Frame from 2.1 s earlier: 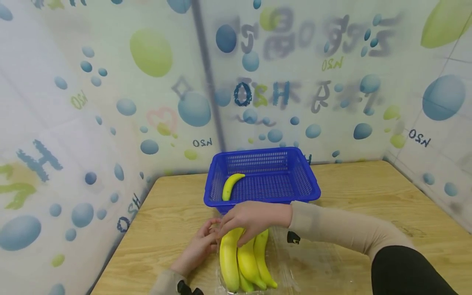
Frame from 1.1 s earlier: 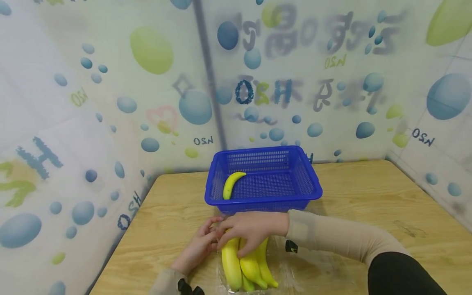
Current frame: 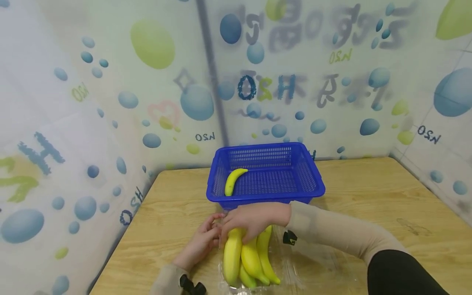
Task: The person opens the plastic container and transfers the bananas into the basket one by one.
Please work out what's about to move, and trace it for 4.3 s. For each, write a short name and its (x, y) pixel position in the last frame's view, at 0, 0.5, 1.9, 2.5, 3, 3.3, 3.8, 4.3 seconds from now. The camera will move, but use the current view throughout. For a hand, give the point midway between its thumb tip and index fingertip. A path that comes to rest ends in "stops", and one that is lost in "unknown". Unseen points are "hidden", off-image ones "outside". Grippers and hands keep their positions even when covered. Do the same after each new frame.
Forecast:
yellow banana: (232, 252) (241, 246) (237, 249) (239, 246) (240, 243) (241, 242) (242, 235) (240, 223)
right hand: (229, 242) (239, 238) (234, 241) (236, 238) (237, 234) (237, 233) (237, 227) (237, 217)

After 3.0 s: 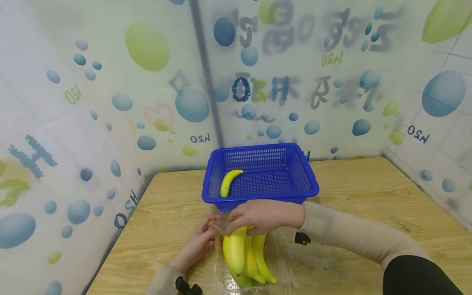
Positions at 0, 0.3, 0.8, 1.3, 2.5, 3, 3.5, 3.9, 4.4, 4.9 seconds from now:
yellow banana: (236, 243) (236, 242) (237, 236) (235, 223) (235, 190) (234, 180) (236, 174) (237, 178) (237, 183) (236, 186)
right hand: (233, 235) (232, 234) (232, 228) (232, 217) (234, 187) (232, 177) (233, 171) (234, 174) (234, 179) (232, 184)

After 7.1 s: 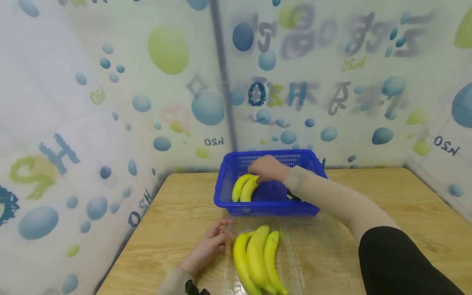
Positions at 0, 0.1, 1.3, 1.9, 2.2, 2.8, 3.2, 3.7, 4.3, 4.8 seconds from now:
right hand: (250, 179) (248, 177) (246, 232) (253, 253) (252, 255) (253, 260) (253, 259) (248, 257) (243, 252) (244, 253)

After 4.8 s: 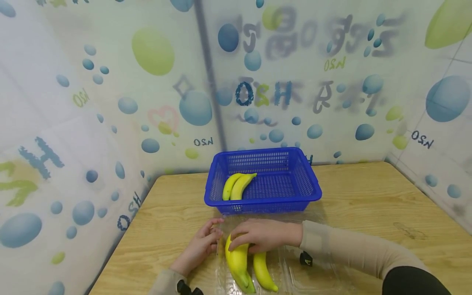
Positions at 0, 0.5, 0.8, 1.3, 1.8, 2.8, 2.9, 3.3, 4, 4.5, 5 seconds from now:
yellow banana: (238, 257) (238, 257) (238, 255) (239, 253) (240, 252) (242, 238) (242, 237) (242, 235) (242, 227) (242, 220) (241, 212)
right hand: (235, 250) (234, 248) (233, 247) (234, 245) (235, 245) (236, 230) (237, 229) (237, 227) (237, 221) (238, 215) (237, 207)

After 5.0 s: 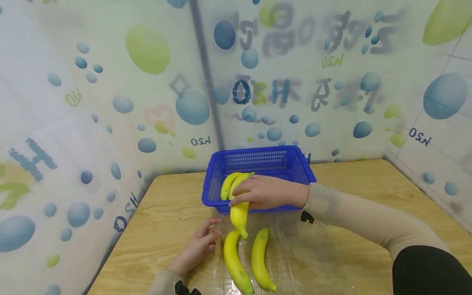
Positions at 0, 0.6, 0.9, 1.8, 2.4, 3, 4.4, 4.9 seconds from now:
yellow banana: (239, 212) (245, 203) (244, 194) (242, 184) (241, 179) (242, 179) (248, 186) (248, 185)
right hand: (235, 207) (241, 200) (241, 191) (238, 179) (238, 174) (238, 174) (244, 182) (247, 180)

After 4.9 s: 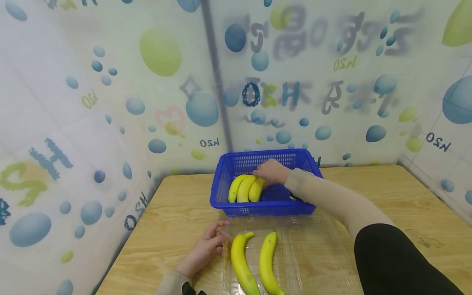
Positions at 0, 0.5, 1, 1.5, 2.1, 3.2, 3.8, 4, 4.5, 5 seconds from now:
yellow banana: (266, 264) (266, 264) (266, 264) (266, 264) (266, 266) (263, 269) (259, 239) (258, 215) (263, 182) (266, 186)
right hand: (255, 183) (256, 178) (250, 209) (250, 248) (255, 260) (258, 264) (254, 235) (254, 212) (259, 181) (263, 185)

